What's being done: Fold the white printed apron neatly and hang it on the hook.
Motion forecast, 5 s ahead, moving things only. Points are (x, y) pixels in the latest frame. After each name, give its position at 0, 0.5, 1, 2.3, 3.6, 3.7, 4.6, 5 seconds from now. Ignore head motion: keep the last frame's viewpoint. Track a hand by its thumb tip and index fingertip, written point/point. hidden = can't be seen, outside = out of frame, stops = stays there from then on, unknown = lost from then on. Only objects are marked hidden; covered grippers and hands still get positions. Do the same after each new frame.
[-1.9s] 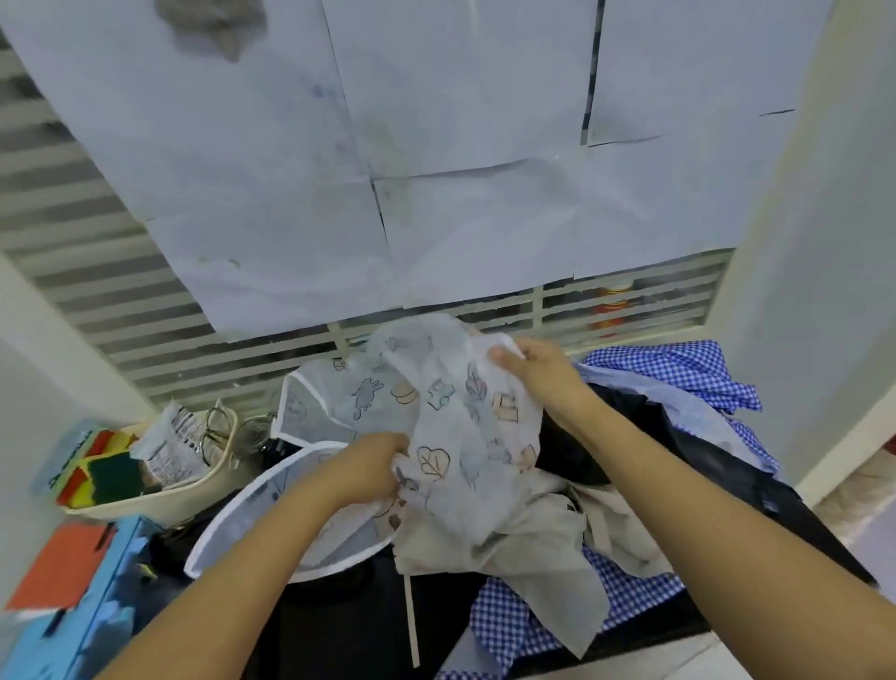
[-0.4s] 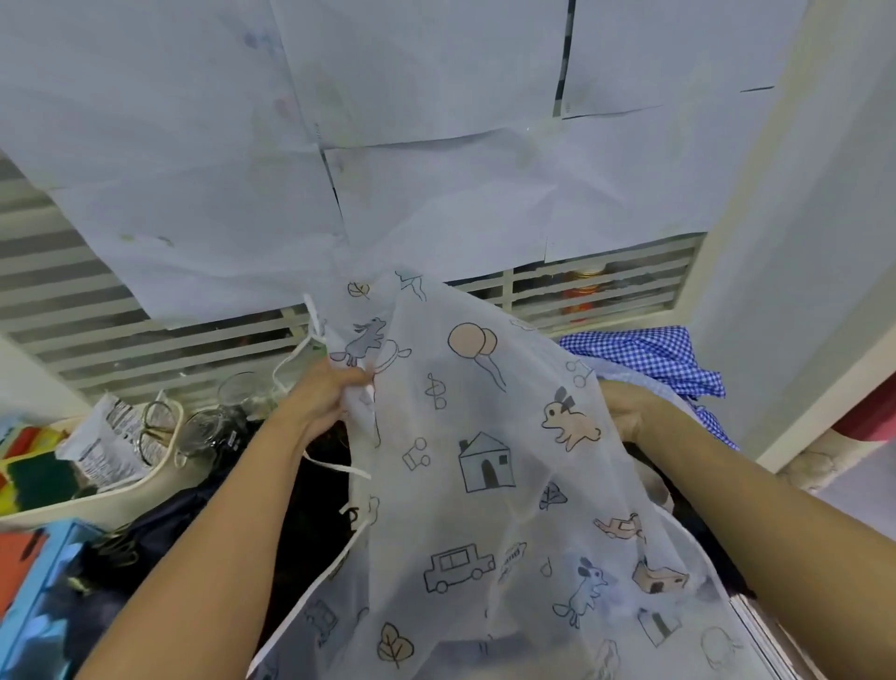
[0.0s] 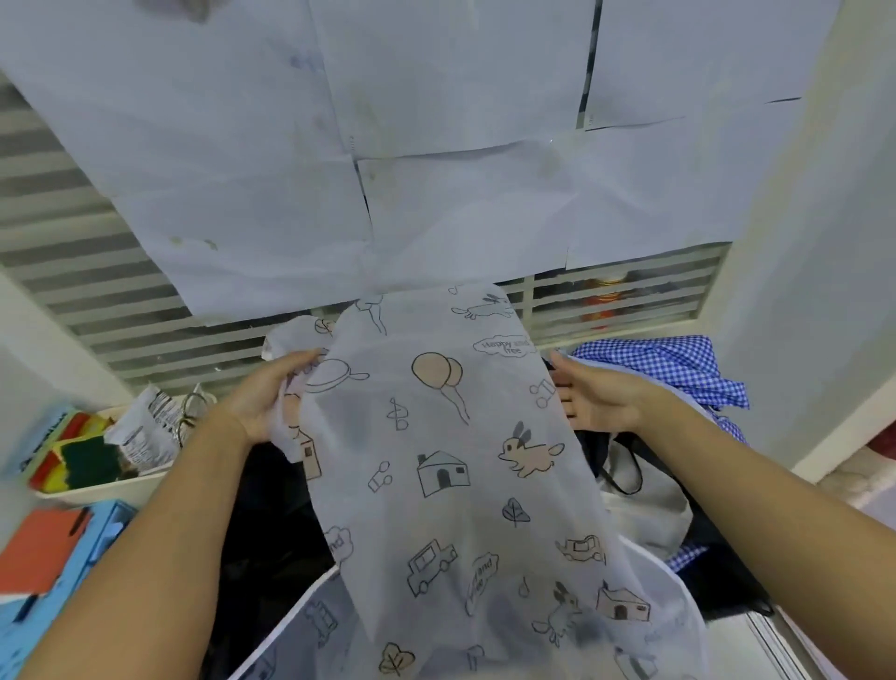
white printed apron: (462, 505) (433, 506) (517, 458) (499, 452) (498, 503) (492, 495) (502, 454) (510, 480)
left hand: (327, 348)/(333, 353) (309, 334)/(325, 357) (415, 381)/(407, 379) (298, 336)/(312, 342) (366, 340)/(393, 314) (380, 337)/(399, 314) (351, 295)/(354, 282) (532, 531)/(502, 449)
right hand: (538, 355)/(521, 387) (472, 362)/(458, 369) (525, 332)/(523, 247) (632, 270)/(635, 278) (524, 355)/(534, 375) (516, 364)/(519, 389) (533, 281)/(547, 282) (521, 320)/(527, 300)

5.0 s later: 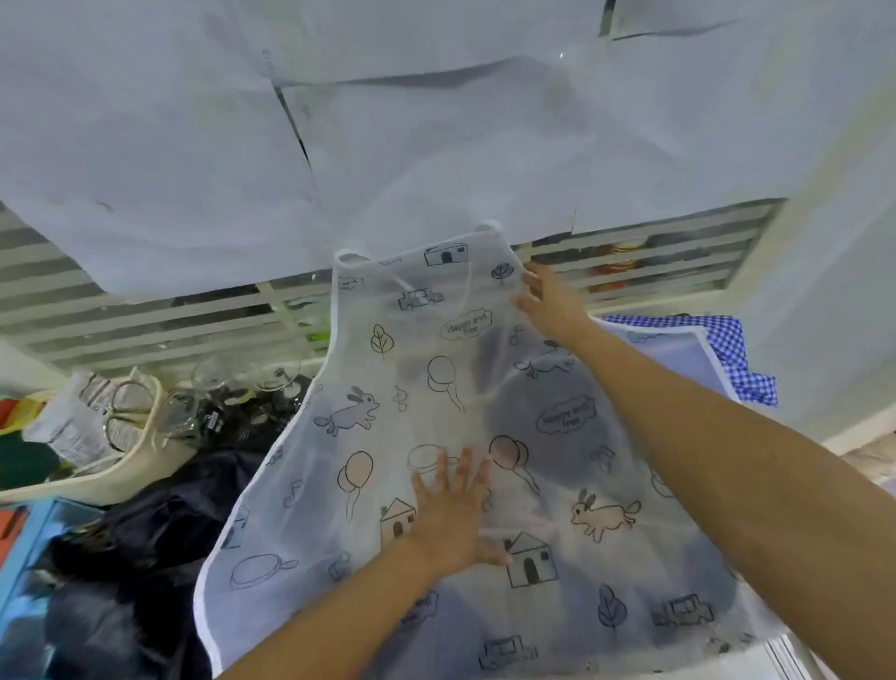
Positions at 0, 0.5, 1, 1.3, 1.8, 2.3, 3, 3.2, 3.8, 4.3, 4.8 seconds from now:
white printed apron: (490, 491) (491, 509) (475, 521) (466, 531) (463, 568) (455, 572) (457, 565) (449, 489) (448, 497) (430, 499) (417, 506)
left hand: (512, 552)/(484, 452) (473, 526)/(440, 434) outside/(486, 589) outside/(462, 574) outside/(393, 625) outside (232, 523)/(227, 536) (252, 451)/(264, 437) (462, 597)/(455, 495) (412, 487)/(386, 485) (399, 350)/(396, 321)
right hand: (513, 298)/(523, 271) (557, 581)/(567, 569) (593, 675)/(533, 571) outside/(574, 656) (547, 612)/(554, 604) (639, 665)/(617, 638) (726, 577)/(728, 528) (651, 438)/(668, 429) (615, 426)/(644, 407) (709, 381)/(661, 398) (651, 508)/(673, 520)

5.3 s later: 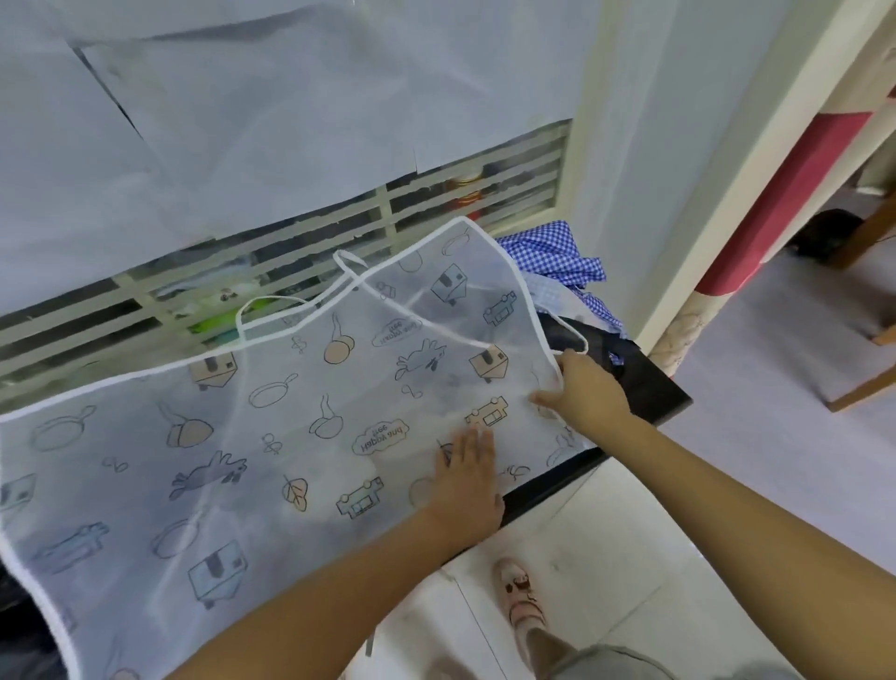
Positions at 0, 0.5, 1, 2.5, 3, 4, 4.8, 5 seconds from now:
white printed apron: (315, 456) (316, 460) (267, 464) (347, 455) (361, 466) (365, 422) stops
left hand: (498, 489)/(481, 426) (472, 484)/(466, 448) (410, 410)/(407, 393) (454, 517)/(422, 457) (252, 451)/(260, 441) (232, 370)/(231, 376) (265, 357)/(261, 353) (266, 358)/(259, 355)
right hand: (527, 391)/(553, 371) (560, 446)/(582, 453) (552, 348)/(537, 350) (651, 418)/(658, 405) (455, 362)/(425, 357) (389, 288)/(399, 287) (343, 282)/(355, 297) (342, 286)/(356, 302)

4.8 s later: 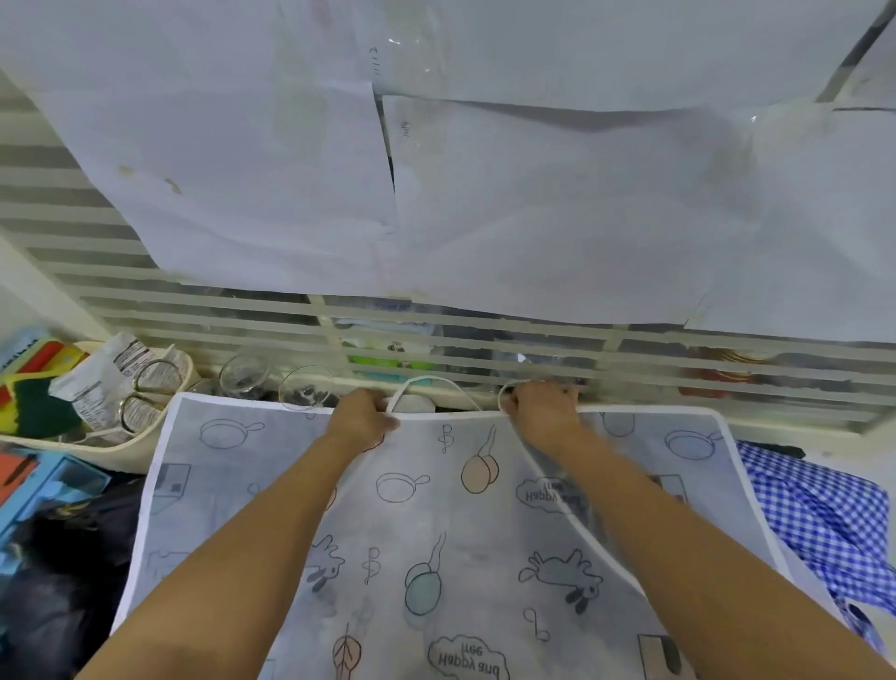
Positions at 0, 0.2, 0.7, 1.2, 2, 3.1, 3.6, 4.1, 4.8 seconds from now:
white printed apron: (448, 561) (446, 565) (444, 552) (455, 553) (467, 605) (457, 633) outside outside (405, 586)
left hand: (394, 425)/(393, 419) (395, 425)/(389, 424) (383, 414)/(373, 410) (390, 399)/(385, 379) (430, 627)/(433, 557) outside outside (42, 595)/(68, 571) (354, 559)/(356, 489)
right hand: (514, 393)/(517, 415) (511, 395)/(515, 416) (517, 395)/(523, 410) (535, 395)/(553, 402) outside/(449, 661) outside outside outside (735, 580)/(736, 566)

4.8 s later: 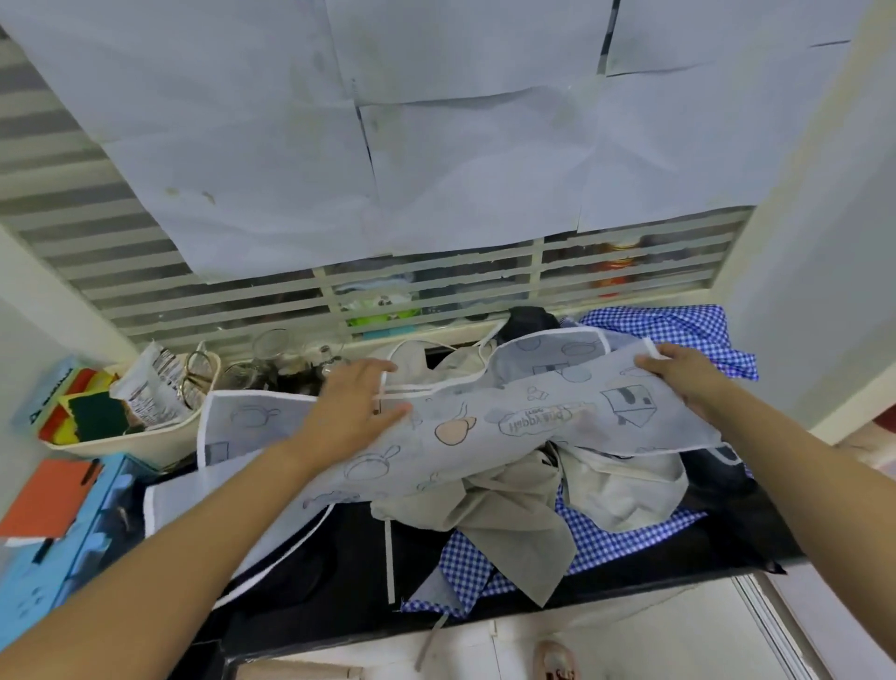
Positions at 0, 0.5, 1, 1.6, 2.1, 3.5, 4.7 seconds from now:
white printed apron: (441, 428) (448, 467) (452, 471) (445, 490) (444, 506) (488, 460) (490, 447)
left hand: (406, 401)/(392, 369) (531, 427)/(532, 426) (547, 459)/(557, 458) (528, 487)/(535, 483) (522, 501)/(538, 496) (540, 390)/(555, 394) (517, 374)/(509, 380)
right hand: (637, 359)/(639, 360) (619, 332)/(609, 348) (672, 426)/(682, 442) (657, 474)/(659, 495) (672, 476)/(659, 477) (683, 449)/(663, 443) (675, 412)/(698, 419)

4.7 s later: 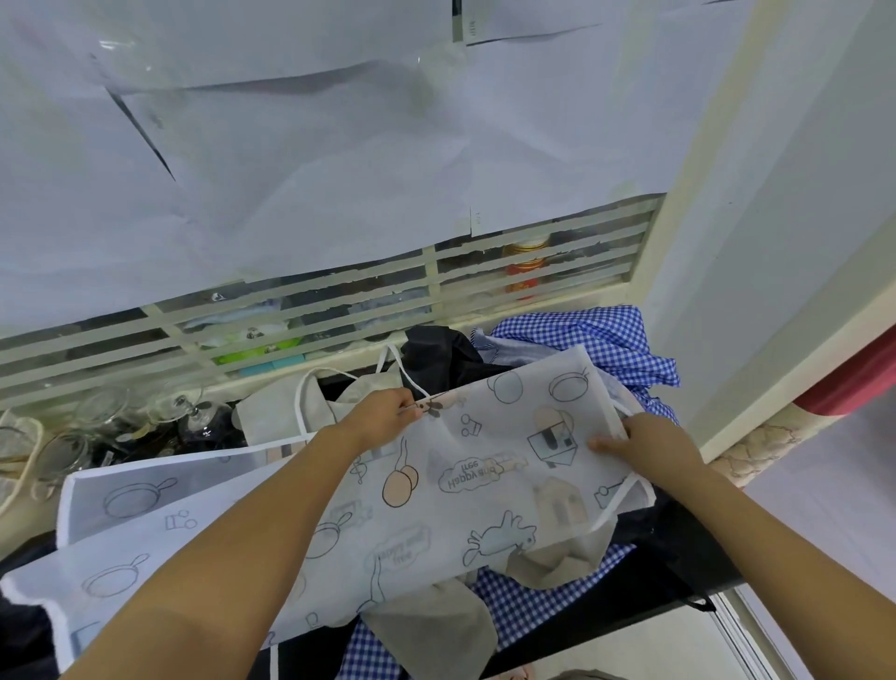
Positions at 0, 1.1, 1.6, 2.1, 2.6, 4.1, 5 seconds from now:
left hand: (418, 408)/(406, 419) (146, 515)/(127, 518) (182, 455)/(178, 463) (189, 455)/(197, 432) (337, 536)/(327, 493) (28, 672)/outside (362, 545)/(318, 512)
right hand: (591, 440)/(617, 443) (476, 404)/(468, 406) (478, 400)/(473, 398) (400, 477)/(411, 445) (402, 473)/(414, 442) (440, 528)/(450, 486) (540, 519)/(548, 509)

